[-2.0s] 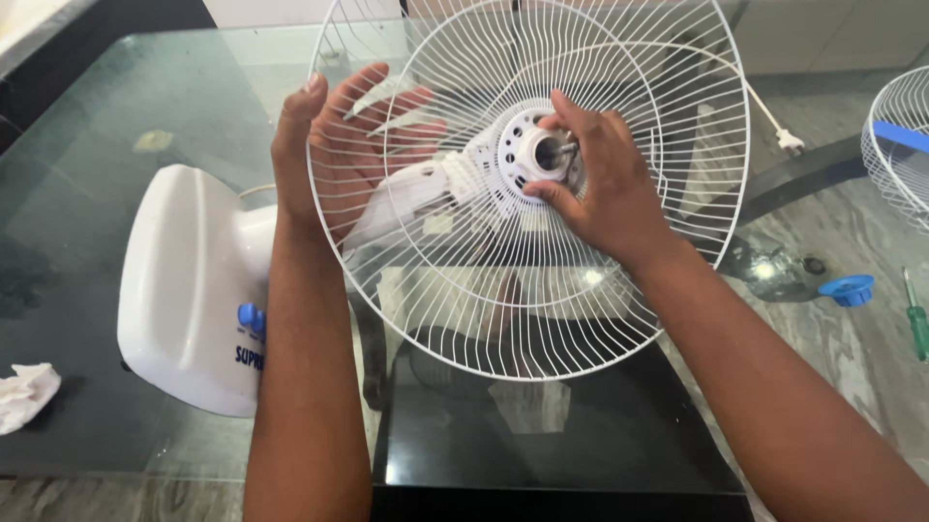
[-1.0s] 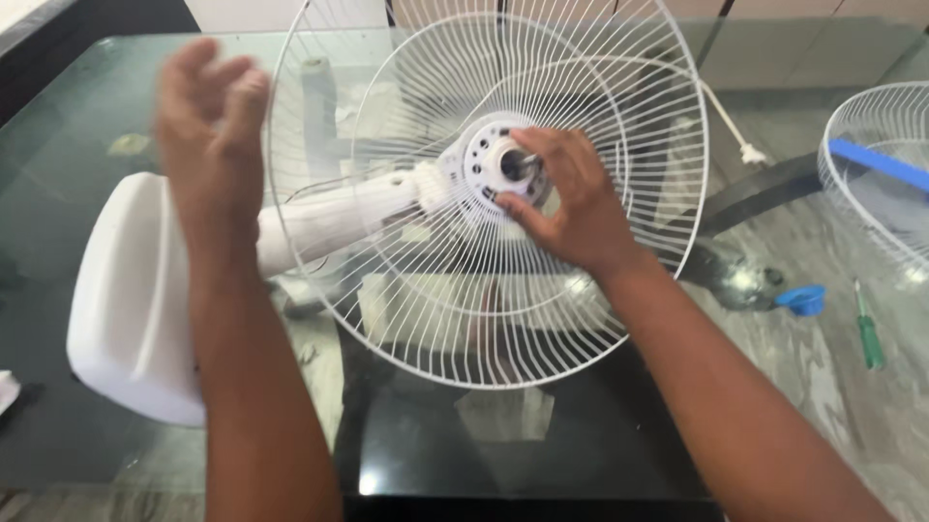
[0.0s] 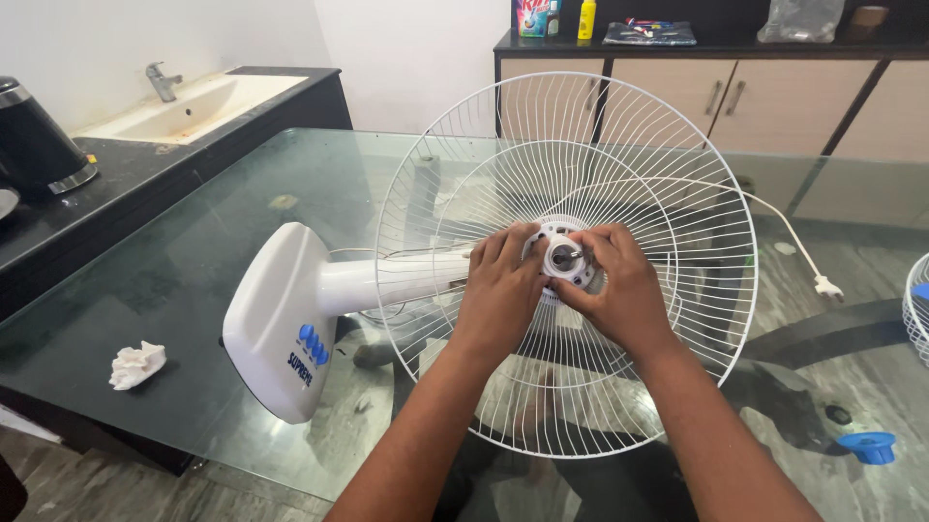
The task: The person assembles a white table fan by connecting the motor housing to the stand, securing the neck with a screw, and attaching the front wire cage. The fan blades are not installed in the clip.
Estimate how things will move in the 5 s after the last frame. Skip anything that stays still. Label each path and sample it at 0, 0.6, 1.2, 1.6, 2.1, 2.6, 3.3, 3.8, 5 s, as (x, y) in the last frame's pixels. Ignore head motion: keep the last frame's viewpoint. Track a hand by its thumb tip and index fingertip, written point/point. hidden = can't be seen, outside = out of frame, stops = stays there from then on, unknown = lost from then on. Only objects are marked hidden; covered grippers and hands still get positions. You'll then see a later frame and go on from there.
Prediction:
left hand: (546, 279)/(546, 242) (531, 282)/(540, 243) (555, 302)/(541, 242) (555, 295)/(558, 231) (568, 286)/(552, 240) (559, 285)/(552, 244) (558, 289)/(555, 247) (560, 289)/(556, 246) (533, 278)/(564, 238)
right hand: (551, 286)/(574, 241) (553, 287)/(566, 237) (554, 287)/(577, 233) (560, 284)/(589, 240) (568, 282)/(593, 240) (575, 289)/(578, 231) (568, 289)/(579, 241) (568, 297)/(577, 237) (567, 297)/(591, 254)

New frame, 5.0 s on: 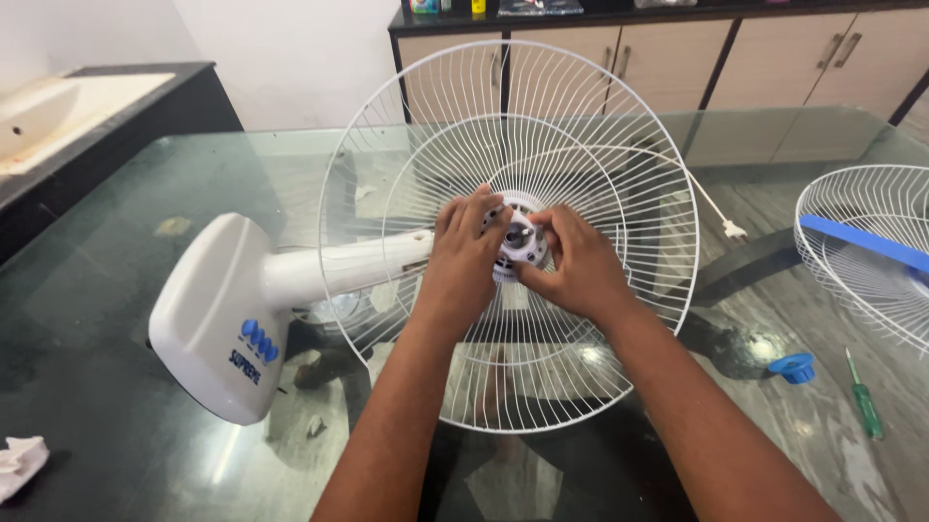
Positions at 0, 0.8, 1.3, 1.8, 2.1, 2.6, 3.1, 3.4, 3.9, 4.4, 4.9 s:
white wire fan guard: (509, 235) (513, 231) (513, 233) (523, 230) (526, 225) (523, 231) (517, 233) (517, 229) (529, 235) (526, 234) (518, 232)
left hand: (483, 257)/(507, 212) (518, 261)/(494, 212) (513, 266)/(504, 209) (513, 261)/(492, 217) (512, 257)/(496, 219) (496, 246)/(503, 210) (496, 262)/(495, 193) (389, 196)/(379, 157) (370, 232)/(371, 196) (361, 245)/(375, 186) (355, 249)/(372, 182)
right hand: (520, 270)/(535, 223) (521, 274)/(531, 213) (534, 263)/(534, 227) (532, 271)/(519, 204) (531, 263)/(524, 207) (533, 264)/(535, 219) (505, 272)/(513, 205) (513, 272)/(508, 209) (521, 277)/(518, 214) (495, 259)/(534, 215) (512, 265)/(516, 205)

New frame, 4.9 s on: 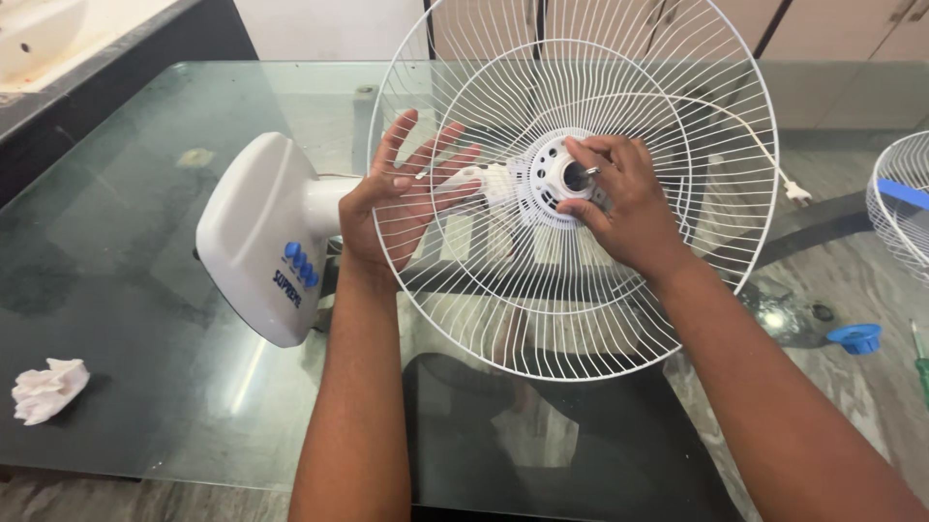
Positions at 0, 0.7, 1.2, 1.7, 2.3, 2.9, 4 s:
white plastic lock nut: (573, 177) (580, 169) (583, 169) (583, 167) (586, 161) stops
white table fan body: (312, 216) (316, 230) (317, 229) (323, 230) stops
left hand: (400, 183)/(416, 111) (410, 190)/(418, 109) (412, 191)/(420, 109) (413, 195)/(422, 108) (420, 195)/(422, 107) stops
right hand: (560, 214)/(571, 146) (546, 197)/(583, 149) (552, 199)/(580, 147) (552, 194)/(594, 149) (553, 178)/(594, 141) stops

